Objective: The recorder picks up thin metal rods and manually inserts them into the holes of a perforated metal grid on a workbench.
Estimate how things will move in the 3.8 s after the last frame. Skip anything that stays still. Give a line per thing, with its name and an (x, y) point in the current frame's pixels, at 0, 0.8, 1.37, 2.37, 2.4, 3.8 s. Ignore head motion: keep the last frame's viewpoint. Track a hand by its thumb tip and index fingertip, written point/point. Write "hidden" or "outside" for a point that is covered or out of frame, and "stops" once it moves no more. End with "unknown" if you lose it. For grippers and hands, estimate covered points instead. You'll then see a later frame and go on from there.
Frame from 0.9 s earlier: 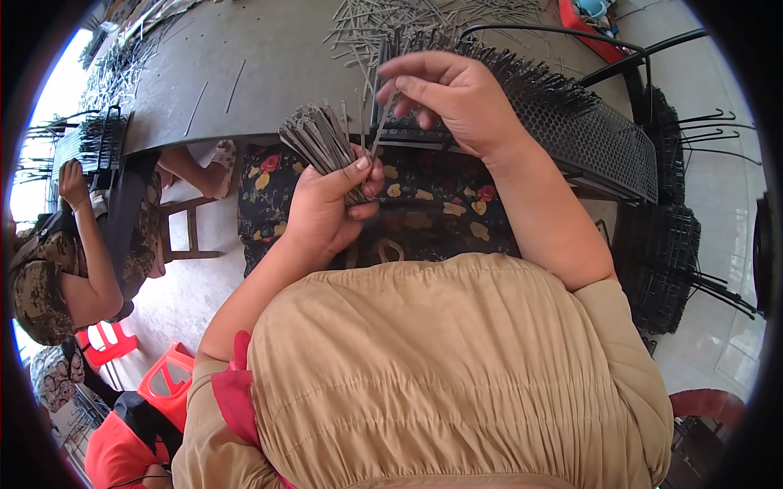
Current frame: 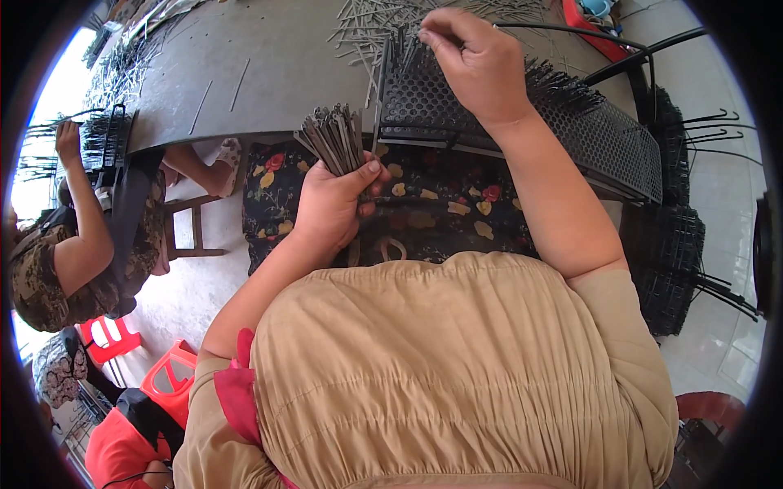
bundle of thin metal rods: (338, 144) (367, 141) (360, 139) (367, 137) (366, 137) (382, 149)
thin metal rod: (416, 46) (442, 41) hidden hidden hidden hidden
thin metal rod: hidden hidden (403, 138) (402, 141) (402, 142) (471, 62)
left hand: (378, 162)/(373, 159) (400, 162)/(400, 148) (400, 159)/(397, 154) (404, 159)/(400, 155) (404, 158)/(401, 153) (410, 167)/(409, 172)
right hand: (430, 31)/(436, 20) (452, 32)/(456, 20) (409, 118)/(408, 108) (415, 119)/(419, 99) (414, 123)/(417, 103) (503, 48)/(502, 38)

